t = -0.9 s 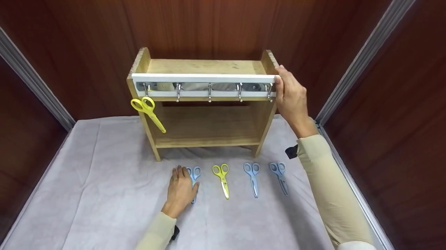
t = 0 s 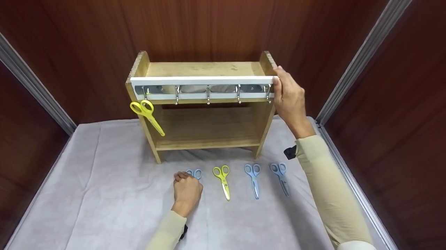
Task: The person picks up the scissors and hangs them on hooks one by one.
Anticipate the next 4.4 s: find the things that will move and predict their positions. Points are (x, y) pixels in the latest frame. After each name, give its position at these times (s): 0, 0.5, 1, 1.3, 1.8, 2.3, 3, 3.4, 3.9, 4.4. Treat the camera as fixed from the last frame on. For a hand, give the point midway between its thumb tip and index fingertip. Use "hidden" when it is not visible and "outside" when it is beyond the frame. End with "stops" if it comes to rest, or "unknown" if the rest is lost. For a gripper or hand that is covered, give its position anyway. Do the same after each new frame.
light blue scissors: (194, 181) (194, 180) (192, 179) (192, 179) (187, 176) (185, 168) (182, 153) (179, 143) (176, 132) (172, 120)
left hand: (192, 173) (197, 180) (198, 179) (197, 181) (190, 177) (190, 168) (189, 150) (188, 139) (186, 128) (182, 117)

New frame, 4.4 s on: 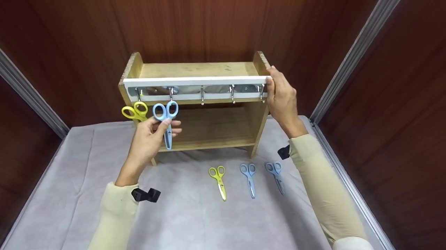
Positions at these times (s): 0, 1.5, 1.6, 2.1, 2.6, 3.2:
left hand: (177, 118) (177, 122) (178, 124) (190, 142) (204, 161) (217, 170)

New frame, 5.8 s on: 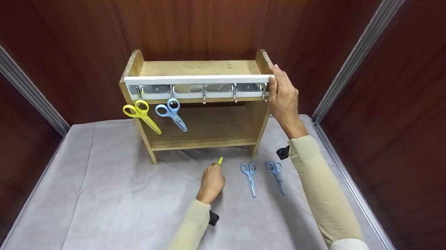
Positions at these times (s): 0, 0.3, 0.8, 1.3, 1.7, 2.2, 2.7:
yellow scissors: (217, 167) (217, 165) (213, 160) (208, 149) (207, 142) (201, 128) (197, 119)
left hand: (223, 170) (223, 167) (219, 157) (215, 145) (215, 139) (210, 125) (206, 115)

